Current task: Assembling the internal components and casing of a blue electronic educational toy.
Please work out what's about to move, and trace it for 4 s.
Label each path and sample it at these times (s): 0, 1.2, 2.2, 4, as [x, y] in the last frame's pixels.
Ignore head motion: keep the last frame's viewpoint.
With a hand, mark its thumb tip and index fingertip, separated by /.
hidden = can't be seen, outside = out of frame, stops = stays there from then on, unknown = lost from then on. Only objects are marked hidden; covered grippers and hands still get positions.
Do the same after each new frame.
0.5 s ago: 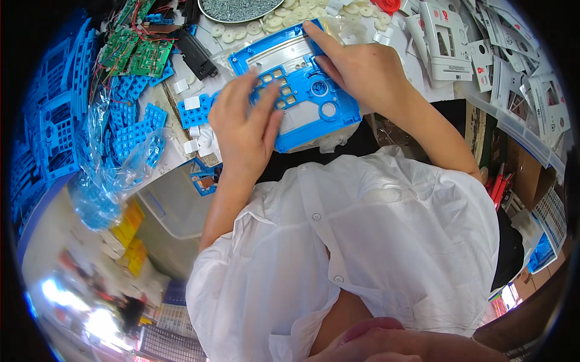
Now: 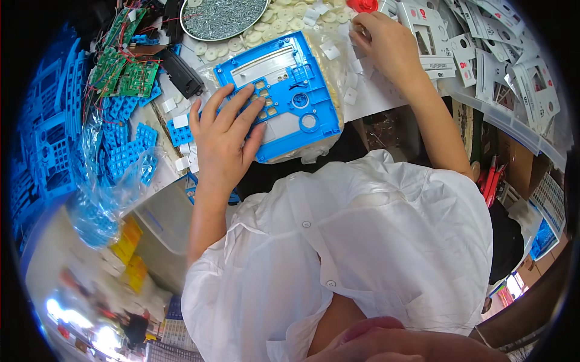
left hand: [259, 126]/[261, 104] [284, 125]/[298, 105] [248, 92]/[255, 72] [261, 40]/[257, 42]
right hand: [355, 31]/[357, 20] [309, 92]/[308, 85] [312, 100]/[307, 92] unknown

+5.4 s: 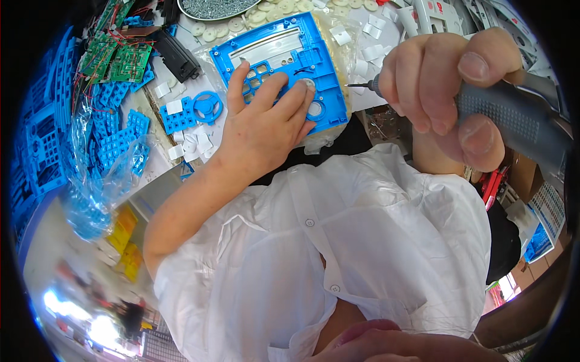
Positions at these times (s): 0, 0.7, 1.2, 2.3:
grey electric screwdriver: [494, 110] [432, 90] [413, 97] [481, 68]
left hand: [302, 124]/[311, 92] [309, 125]/[309, 99] [309, 122]/[308, 102] [289, 128]/[295, 106]
right hand: [479, 164]/[472, 79] [334, 103]/[335, 68] [317, 104]/[320, 90] [421, 79]/outside

